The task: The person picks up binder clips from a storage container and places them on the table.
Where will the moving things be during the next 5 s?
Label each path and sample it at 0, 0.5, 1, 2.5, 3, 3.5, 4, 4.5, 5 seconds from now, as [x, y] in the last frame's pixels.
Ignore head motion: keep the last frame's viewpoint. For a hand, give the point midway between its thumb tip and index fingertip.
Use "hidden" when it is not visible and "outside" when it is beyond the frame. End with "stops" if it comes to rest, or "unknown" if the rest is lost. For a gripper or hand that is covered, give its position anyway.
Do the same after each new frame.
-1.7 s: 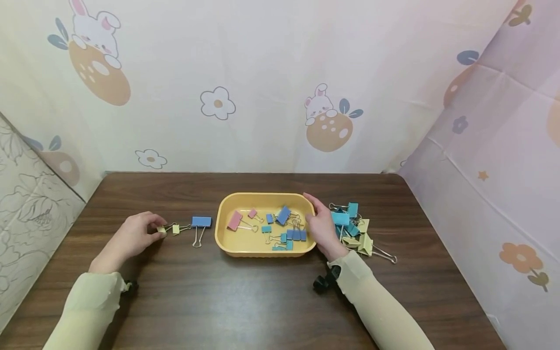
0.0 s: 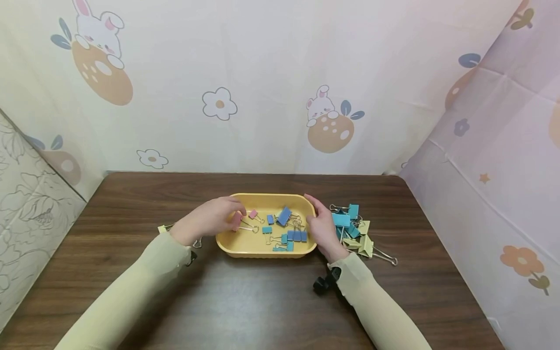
large pink binder clip: [237, 221] [237, 223] [244, 222] [171, 232] [165, 249] stops
left hand: [248, 220] [243, 221] [251, 224] [179, 233] [174, 249] [175, 253] [175, 254] [180, 245] [222, 224]

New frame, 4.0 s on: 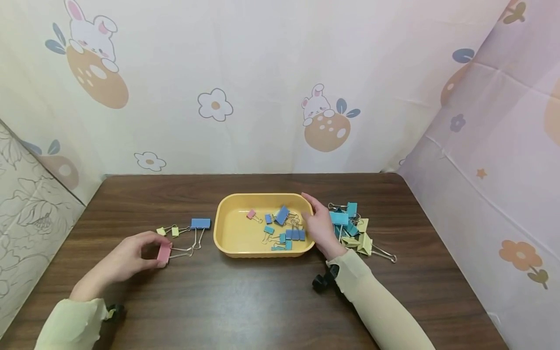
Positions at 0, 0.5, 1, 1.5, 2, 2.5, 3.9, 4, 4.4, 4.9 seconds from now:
small pink binder clip: [251, 214] [251, 214] [251, 214] [251, 214] [251, 215] [250, 217] [245, 210] [237, 208] [205, 204] [190, 209]
left hand: [173, 255] [178, 246] [219, 225] [254, 213] [264, 213] [261, 217] [254, 213] [246, 212] [214, 206] [200, 212]

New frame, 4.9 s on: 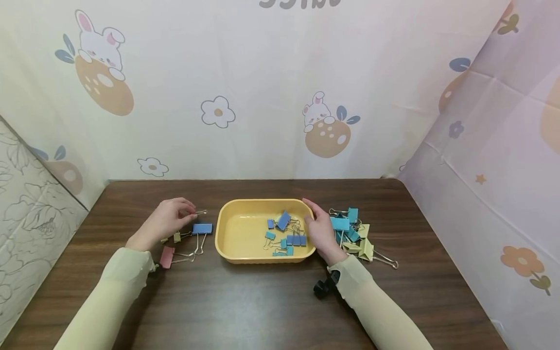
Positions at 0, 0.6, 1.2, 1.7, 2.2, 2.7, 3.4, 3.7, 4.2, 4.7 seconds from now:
left hand: [203, 216] [200, 223] [205, 218] [233, 216] [263, 220] [279, 228] [290, 220] [294, 224] [293, 227] [290, 223]

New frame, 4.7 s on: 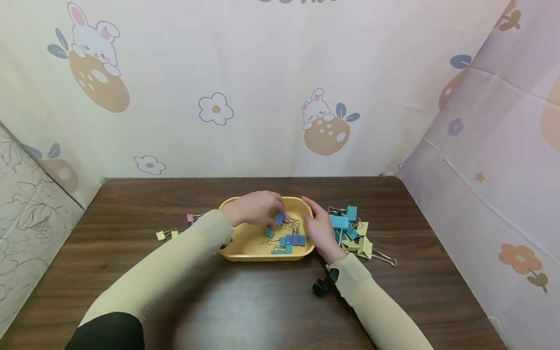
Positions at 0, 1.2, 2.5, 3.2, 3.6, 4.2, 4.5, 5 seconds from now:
large blue binder clip: [279, 218] [225, 212] [185, 243] stops
left hand: [289, 221] [232, 216] [191, 249] [189, 248] [194, 237] [240, 216] [266, 212] [282, 217]

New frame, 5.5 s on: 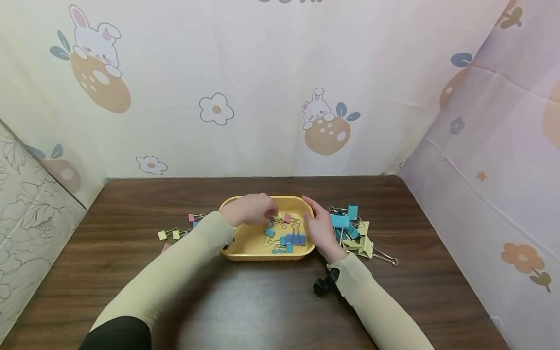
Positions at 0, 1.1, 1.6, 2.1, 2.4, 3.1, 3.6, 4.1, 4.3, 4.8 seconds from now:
small blue binder clip: [270, 222] [273, 217] [271, 210] [235, 216] [212, 223] [198, 235] [198, 237] [203, 240] stops
left hand: [280, 222] [282, 219] [279, 213] [243, 219] [220, 226] [203, 239] [202, 240] [207, 230] [217, 226] [251, 215]

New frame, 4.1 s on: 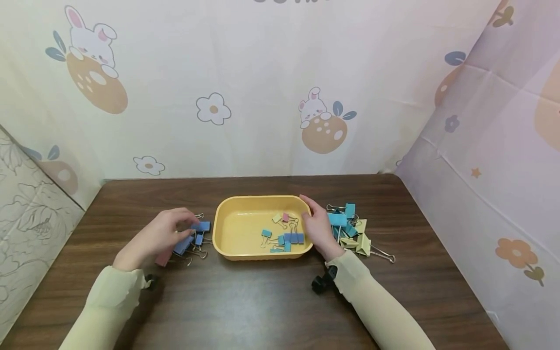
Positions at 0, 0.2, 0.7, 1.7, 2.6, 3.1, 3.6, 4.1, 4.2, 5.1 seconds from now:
small yellow binder clip: [277, 218] [277, 218] [277, 218] [277, 218] [276, 221] [277, 221] [274, 211] [256, 210] [250, 212] [195, 250]
left hand: [203, 229] [213, 225] [246, 215] [290, 213] [286, 225] [285, 224] [282, 214] [264, 214] [258, 216] [203, 253]

